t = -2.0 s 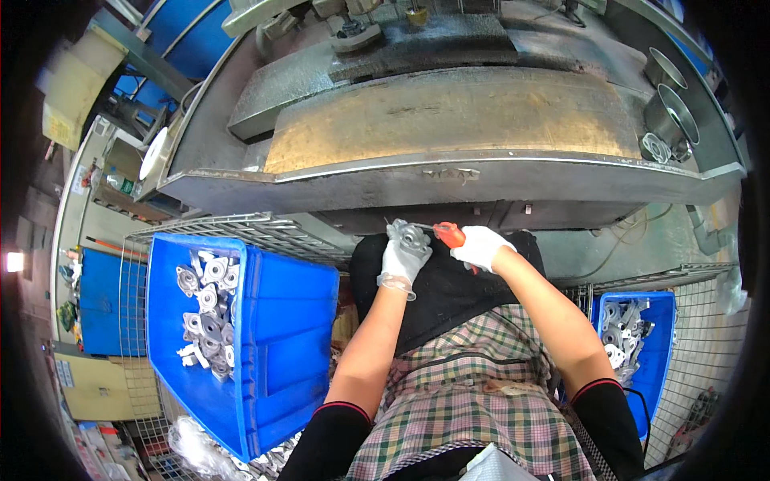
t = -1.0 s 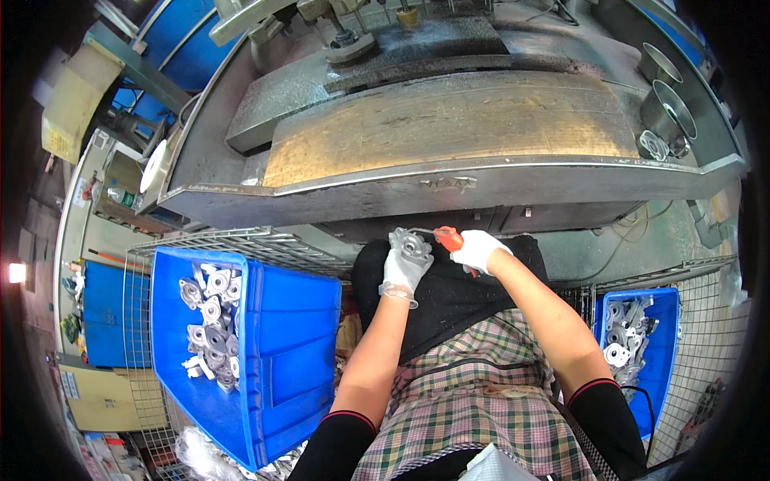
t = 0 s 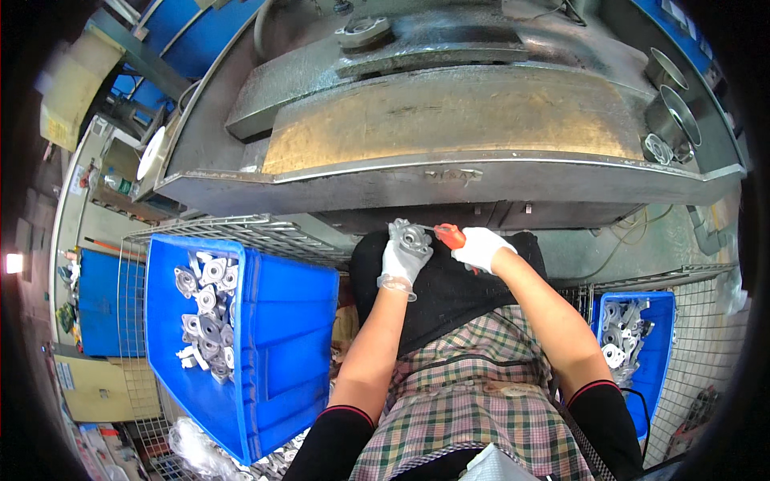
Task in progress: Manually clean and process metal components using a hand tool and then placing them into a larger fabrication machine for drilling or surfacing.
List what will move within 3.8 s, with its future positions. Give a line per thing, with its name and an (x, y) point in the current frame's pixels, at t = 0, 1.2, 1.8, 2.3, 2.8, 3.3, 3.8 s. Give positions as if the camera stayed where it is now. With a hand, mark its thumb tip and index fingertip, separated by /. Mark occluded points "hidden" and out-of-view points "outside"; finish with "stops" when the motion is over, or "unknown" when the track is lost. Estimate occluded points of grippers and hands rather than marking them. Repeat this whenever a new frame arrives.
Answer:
red air blow gun: (450, 236) (470, 256) (470, 244) (684, 233) (707, 262) stops
cast metal flange: (410, 237) (413, 237) (406, 237) (427, 151) (413, 98) (440, 114) (438, 113)
left hand: (388, 225)/(410, 221) (390, 223)/(407, 223) (386, 225)/(407, 221) (433, 146)/(432, 142) (433, 112)/(415, 79) (452, 131)/(441, 95) (451, 131)/(440, 95)
right hand: (458, 255)/(464, 253) (477, 275)/(483, 271) (475, 262)/(483, 257) (663, 239)/(665, 232) (707, 255)/(718, 257) (682, 136)/(682, 123) (700, 123)/(699, 122)

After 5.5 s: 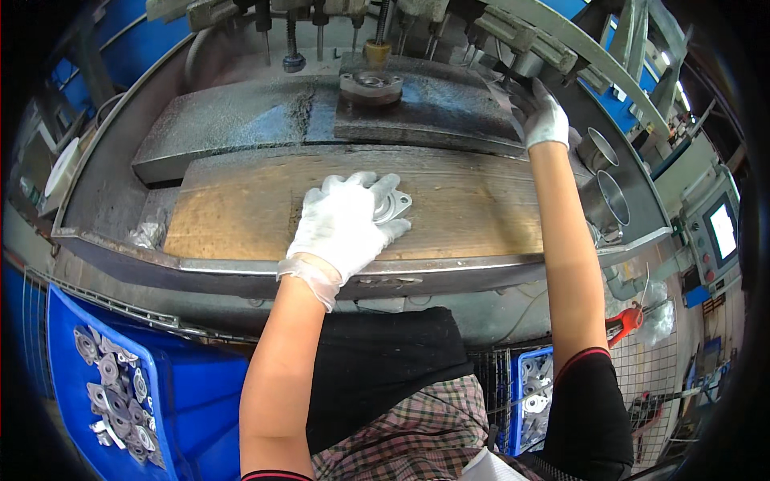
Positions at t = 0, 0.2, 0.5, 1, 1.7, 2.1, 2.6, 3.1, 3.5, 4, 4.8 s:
cast metal flange: (385, 206) (384, 205) (384, 206) (385, 206) (390, 204) (390, 206) (389, 208) (388, 219) (389, 205) (378, 205) (366, 152)
small dark-handled brush: (513, 76) (507, 68) (517, 67) (501, 67) (464, 99) (456, 110) (406, 107) (287, 103) (477, 128) (628, 191) (623, 218)
left hand: (398, 226)/(385, 178) (398, 225)/(385, 178) (399, 225)/(386, 178) (397, 225)/(384, 183) (402, 222)/(389, 182) (401, 224)/(388, 183) (400, 224)/(389, 189) (401, 218)/(381, 197) (403, 223)/(388, 188) (393, 225)/(382, 181) (394, 186)/(377, 135)
right hand: (535, 82)/(525, 78) (545, 83)/(536, 79) (557, 89)/(549, 80) (540, 86)/(532, 79) (481, 84)/(480, 81) (471, 98)/(465, 95) (415, 89)/(413, 89) (308, 98)/(317, 99) (400, 88)/(403, 89) (640, 194)/(636, 189) (633, 239)/(633, 233)

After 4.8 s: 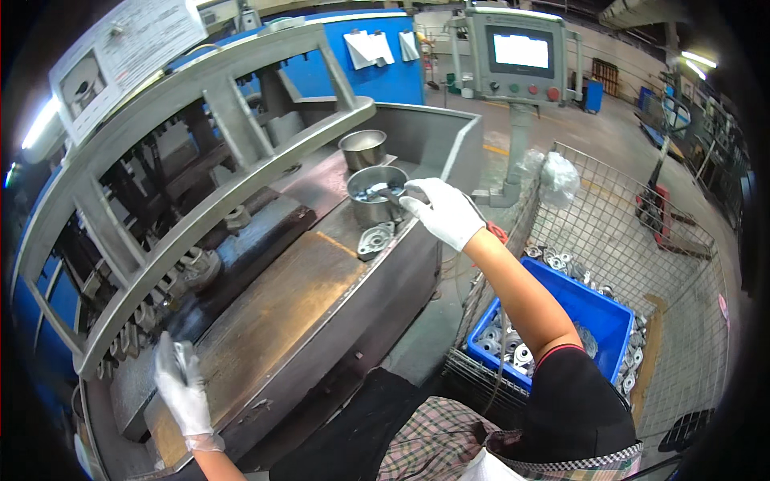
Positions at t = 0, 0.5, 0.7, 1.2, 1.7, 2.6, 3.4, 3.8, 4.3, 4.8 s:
red air blow gun: (496, 233) (496, 233) (496, 233) (494, 236) (372, 398) (346, 438) (347, 431) (347, 432) (334, 431) (322, 429)
cast metal flange: (183, 358) (211, 363) (224, 361) (297, 434) (324, 439) (330, 436) stops
left hand: (209, 363)/(183, 342) (219, 361)/(200, 336) (233, 372)/(217, 343) (264, 433)/(284, 412) (306, 439)/(319, 427) (346, 439)/(336, 432) stops
right hand: (405, 202)/(412, 190) (492, 204)/(488, 195) (500, 221)/(498, 215) (494, 260)/(496, 243) (385, 404)/(377, 394) (359, 440)/(365, 425) (363, 432)/(368, 417) (363, 433)/(368, 418) unknown

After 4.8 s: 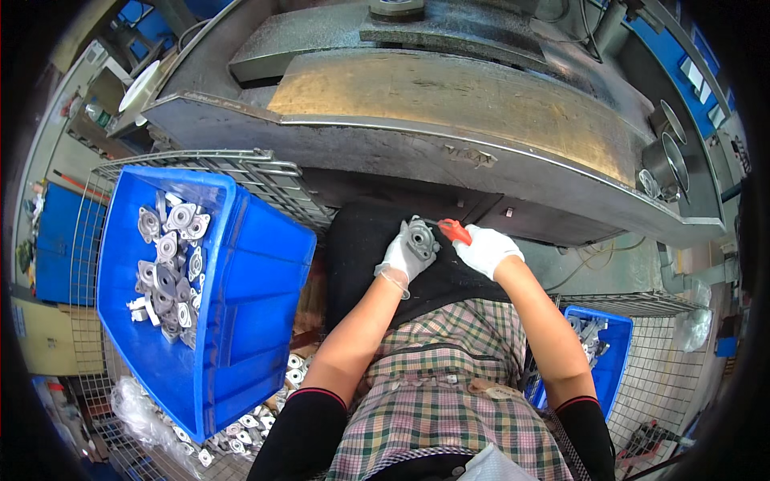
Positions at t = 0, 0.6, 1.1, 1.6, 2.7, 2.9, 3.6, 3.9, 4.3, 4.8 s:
red air blow gun: (454, 230) (458, 230) (463, 231) (466, 261) (624, 253) (692, 284) (683, 290) stops
cast metal flange: (420, 237) (418, 237) (419, 237) (419, 236) (438, 243) (465, 254) (539, 287) (576, 331) (599, 351) hidden
left hand: (428, 257)/(429, 241) (428, 256)/(426, 241) (424, 256)/(427, 243) (403, 229)/(419, 219) (412, 222)/(446, 234) (436, 228)/(475, 244) (522, 251)/(541, 279) (533, 276)/(523, 277) (494, 197)/(498, 172) (191, 192)/(192, 170)

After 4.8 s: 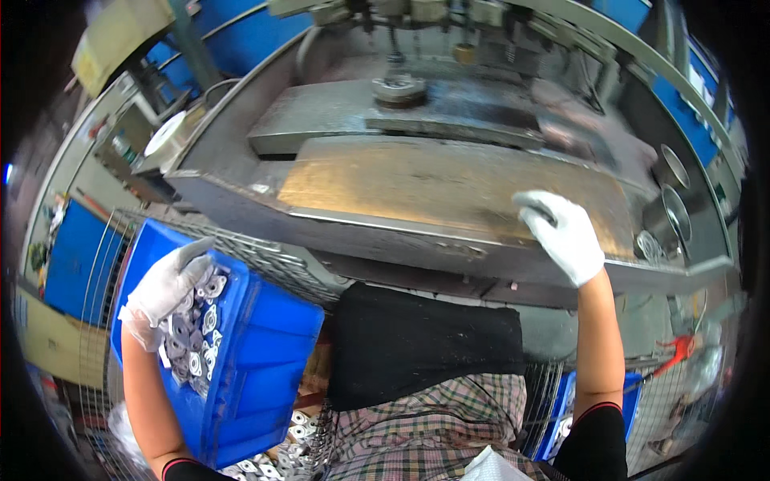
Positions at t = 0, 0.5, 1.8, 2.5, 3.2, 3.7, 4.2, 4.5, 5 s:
cast metal flange: (398, 87) (397, 87) (498, 199) stops
cast metal flange: hidden hidden (214, 196) (401, 111) (403, 90) (398, 82) (397, 81) (397, 84) (408, 85)
left hand: (212, 265)/(213, 244) (283, 410)/(282, 398) (187, 190)/(197, 169) (352, 90)/(356, 97) (397, 109)/(397, 100) (392, 90)/(385, 88) (379, 85)/(384, 81) (381, 89)/(388, 80) (461, 208)/(451, 176)
right hand: (527, 217)/(522, 203) (420, 91)/(424, 79) (548, 205)/(543, 196) (546, 204)/(538, 198) (545, 208)/(540, 199) (546, 208)/(540, 199) (545, 209)/(540, 200) (548, 203)/(542, 195) (526, 208)/(526, 199)

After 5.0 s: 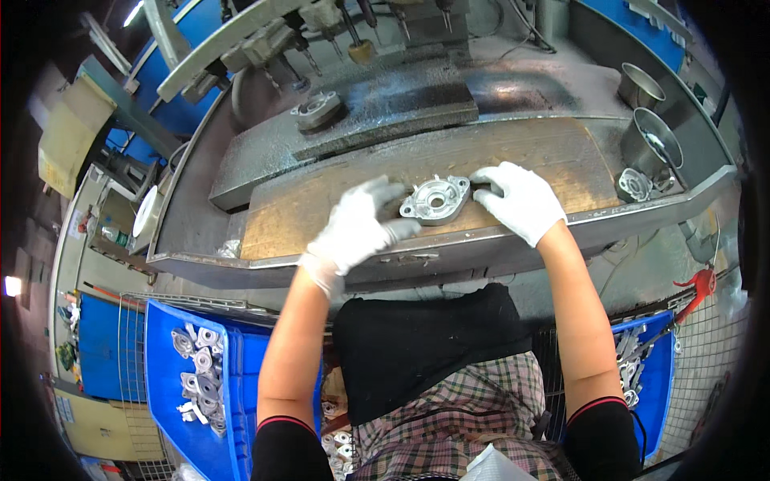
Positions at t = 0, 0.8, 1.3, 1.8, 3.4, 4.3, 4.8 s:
red air blow gun: (703, 283) (703, 283) (698, 281) (704, 276) (465, 318) (442, 302) (446, 302)
cast metal flange: (436, 200) (456, 248) (412, 308) stops
left hand: (405, 218)/(389, 185) (448, 263)/(433, 212) (392, 290)/(403, 299) (396, 293)/(400, 301) (391, 295)/(397, 306) (394, 292)/(403, 300) (393, 292)/(407, 297)
right hand: (480, 194)/(479, 182) (510, 262)/(512, 250) (689, 295)/(700, 290) (692, 295)/(696, 288) (463, 335)/(479, 342) (440, 318)/(455, 326) (445, 318)/(459, 328)

